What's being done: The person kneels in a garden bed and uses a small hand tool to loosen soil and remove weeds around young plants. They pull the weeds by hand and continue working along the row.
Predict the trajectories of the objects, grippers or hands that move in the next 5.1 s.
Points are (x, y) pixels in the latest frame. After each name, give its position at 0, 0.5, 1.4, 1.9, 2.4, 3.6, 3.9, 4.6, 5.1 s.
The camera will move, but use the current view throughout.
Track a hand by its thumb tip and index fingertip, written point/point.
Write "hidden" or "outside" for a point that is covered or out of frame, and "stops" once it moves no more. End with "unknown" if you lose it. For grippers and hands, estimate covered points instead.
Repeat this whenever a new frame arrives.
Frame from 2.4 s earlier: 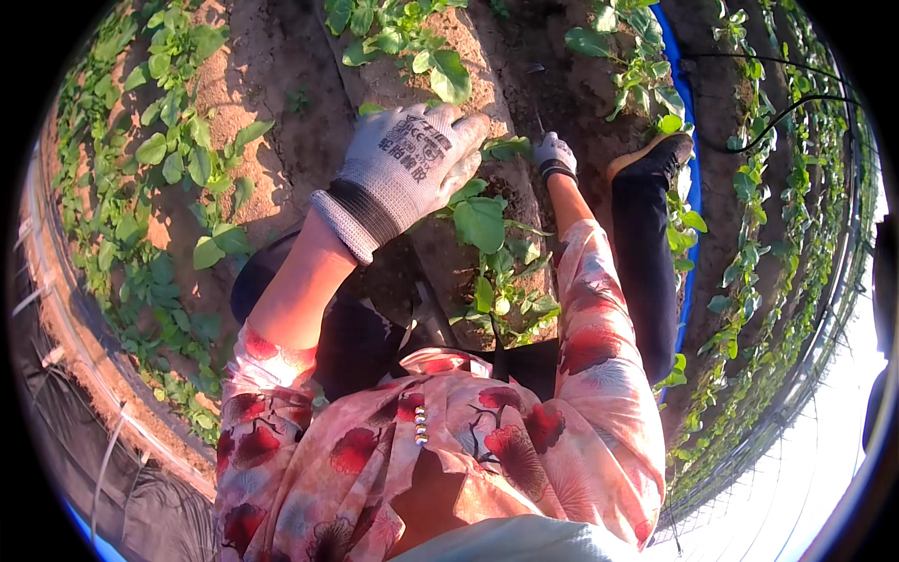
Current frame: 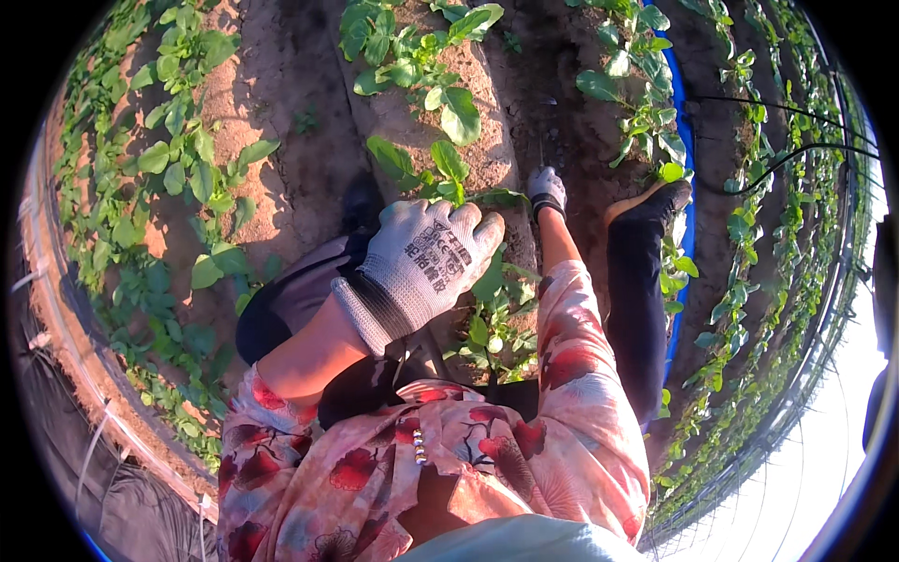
small metal hand hoe: (541, 146) (548, 106) (537, 133) (561, 161) (529, 93) (537, 110) (531, 83) (550, 202) (579, 197)
left hand: (477, 261)/(492, 224) (474, 268)/(486, 231) (479, 266)/(490, 232) (479, 272)/(489, 237) (477, 274)/(489, 236) (485, 288)/(500, 250) (480, 285)/(497, 249) (485, 272)/(491, 243) (425, 154)/(427, 115)
right hand: (532, 166)/(542, 175) (547, 130)/(556, 138) (519, 151)/(528, 160) (557, 189)/(566, 197) (525, 113)/(535, 120) (529, 130)/(539, 139) (523, 98)/(530, 109) (547, 218)/(553, 225) (566, 222)/(574, 220)

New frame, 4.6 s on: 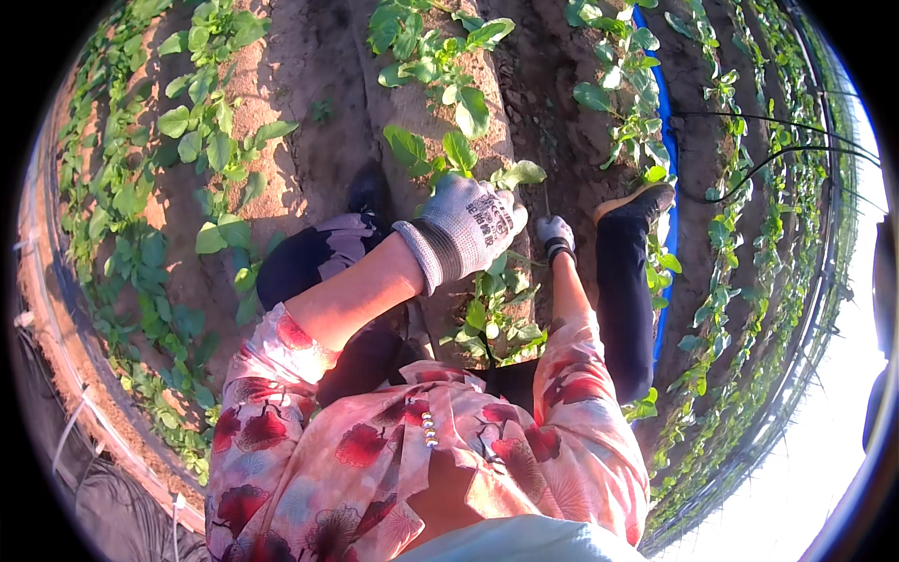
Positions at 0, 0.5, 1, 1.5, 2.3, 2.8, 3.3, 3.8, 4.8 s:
small metal hand hoe: (546, 201) (575, 195) (439, 86) (293, 153) (354, 164) (357, 239) (368, 205) (350, 179) (420, 143)
left hand: (500, 237)/(506, 212) (461, 121)/(464, 92) (401, 110)/(411, 109) (309, 186)/(310, 177) (358, 197)/(351, 179) (356, 276)/(351, 256) (368, 239)/(366, 223) (353, 225)/(349, 208) (398, 192)/(402, 166)
right hand: (543, 215)/(548, 223) (562, 217)/(569, 217) (482, 115)/(468, 117) (515, 125)/(506, 111) (614, 191)/(614, 177) (603, 187)/(604, 172) (607, 189)/(609, 173) (601, 190)/(602, 173) (605, 194)/(604, 180)

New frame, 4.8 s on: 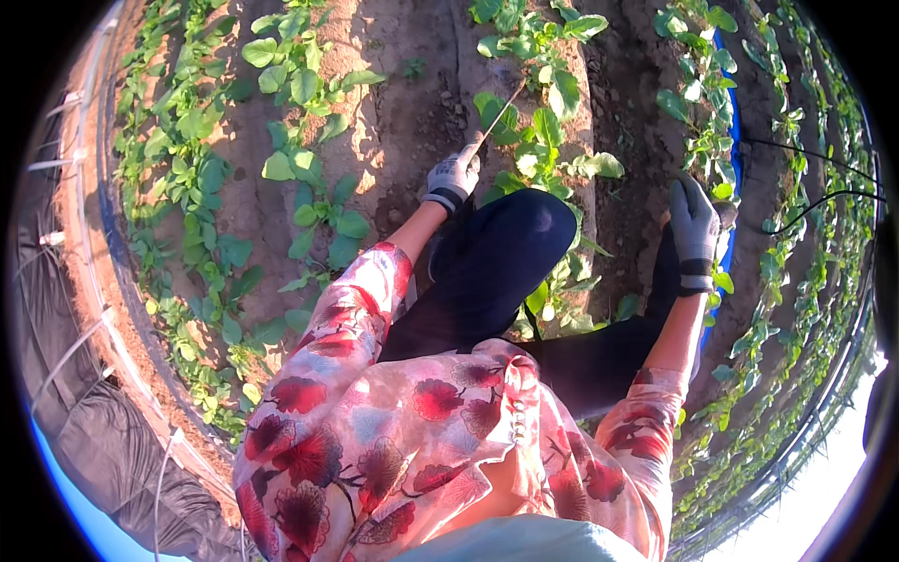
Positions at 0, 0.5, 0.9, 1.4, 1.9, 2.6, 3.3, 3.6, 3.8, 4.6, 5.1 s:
small metal hand hoe: (500, 114) (519, 113) (491, 97) (515, 111) (476, 113) (382, 88) (390, 110) (382, 101) (392, 111) (379, 154) (387, 233)
left hand: (471, 158)/(479, 134) (491, 151)/(494, 131) (475, 136)/(481, 118) (493, 152)/(496, 132) (449, 155)/(456, 133) (386, 114)/(379, 97) (392, 143)/(385, 123) (382, 127)/(378, 107) (394, 144)/(388, 122) (392, 182)/(387, 168) (384, 262)/(380, 244)
right hand: (678, 185)/(677, 173) (678, 185)/(678, 172) (675, 183)/(674, 171) (672, 184)/(672, 172) (670, 180)/(669, 167) (660, 185)/(660, 172) (650, 184)/(651, 172) (646, 180)/(647, 168) (648, 187)/(648, 175) (650, 186)/(650, 173) (647, 181)/(646, 167)

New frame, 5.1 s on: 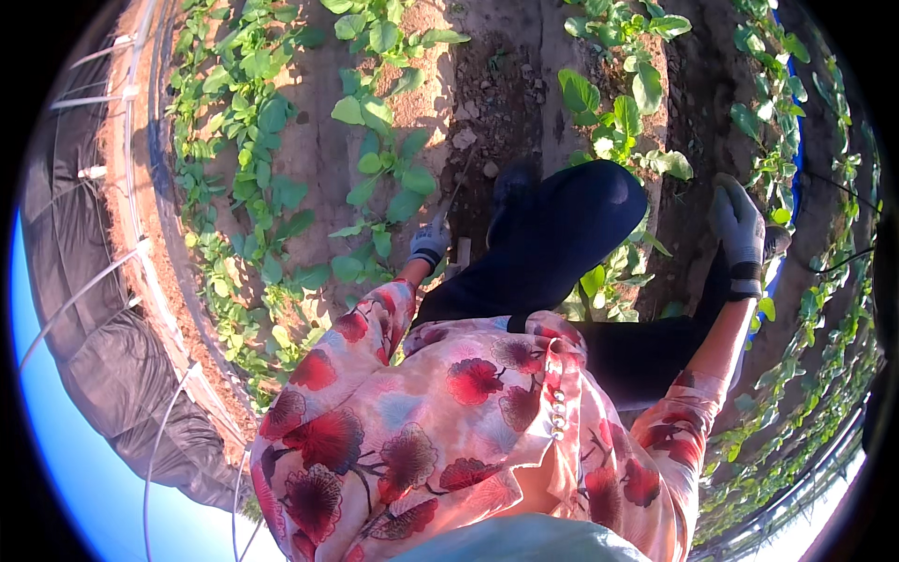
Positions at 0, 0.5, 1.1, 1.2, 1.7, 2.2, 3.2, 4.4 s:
small metal hand hoe: (455, 192) (480, 96) (479, 117) (470, 103) (474, 139) (481, 136) (489, 23) (492, 100)
left hand: (447, 221)/(446, 202) (472, 128)/(466, 114) (476, 150)/(471, 134) (473, 131)/(465, 117) (466, 171)/(463, 154) (467, 172)/(463, 152) (488, 47)/(480, 31) (492, 130)/(486, 110)
right hand: (722, 192)/(723, 179) (741, 212)/(745, 197) (730, 201)/(732, 191) (727, 204)/(729, 193) (787, 233)/(791, 219) (803, 230)/(810, 213) (701, 89)/(697, 77) (718, 89)/(720, 78)

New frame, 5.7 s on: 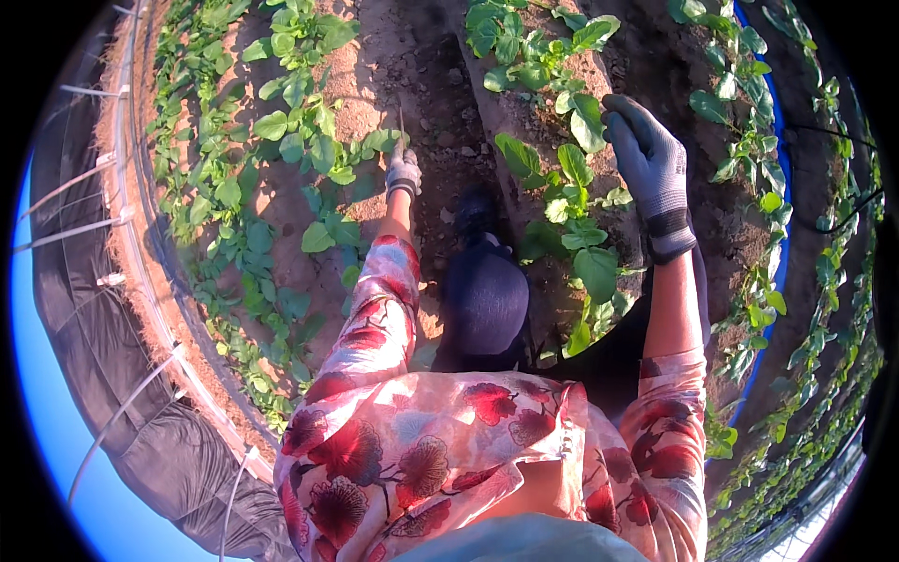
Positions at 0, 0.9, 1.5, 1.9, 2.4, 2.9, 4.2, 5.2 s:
small metal hand hoe: (402, 125) (434, 177) (401, 102) (382, 77) (395, 146) (419, 211) (439, 188) (412, 89)
left hand: (402, 138)/(416, 158) (439, 215)/(427, 198) (406, 130)/(396, 118) (389, 104)/(376, 90) (414, 171)/(401, 156) (427, 250)/(412, 228) (440, 218)/(429, 199) (423, 113)/(413, 101)

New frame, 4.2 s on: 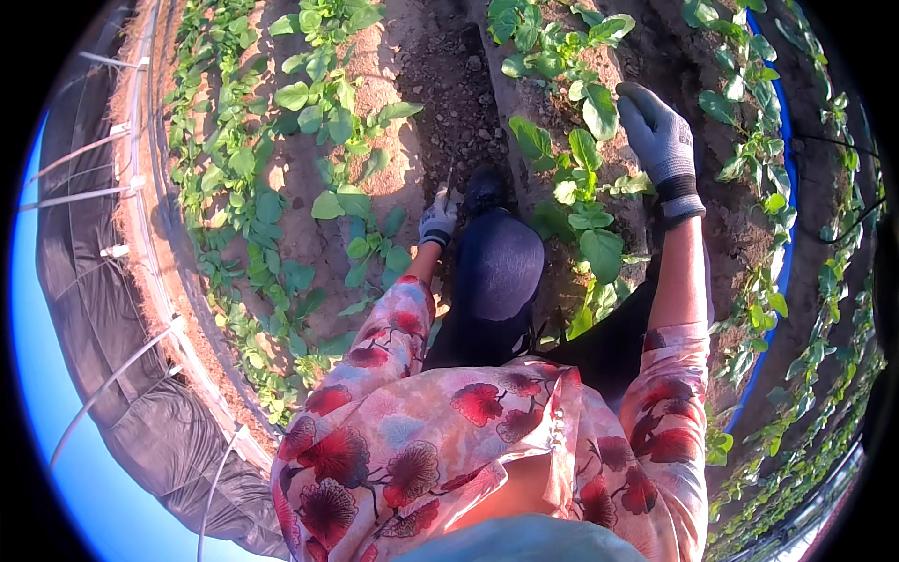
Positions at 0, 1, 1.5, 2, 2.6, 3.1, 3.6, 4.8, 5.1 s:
small metal hand hoe: (451, 171) (431, 75) (448, 167) (453, 183) (439, 139) (433, 194) (422, 177) (580, 35) (629, 70)
left hand: (450, 201)/(440, 182) (441, 98)/(432, 86) (453, 197)/(444, 181) (450, 216)/(444, 199) (436, 167)/(428, 155) (434, 223)/(425, 209) (427, 216)/(420, 211) (582, 72)/(573, 50) (597, 104)/(593, 78)
right hand: (625, 104)/(624, 89) (632, 103)/(631, 89) (612, 102)/(612, 87) (628, 104)/(629, 90) (631, 106)/(631, 90) (620, 107)/(619, 94) (617, 106)/(617, 93) (600, 82)/(567, 89) (609, 90)/(587, 92)

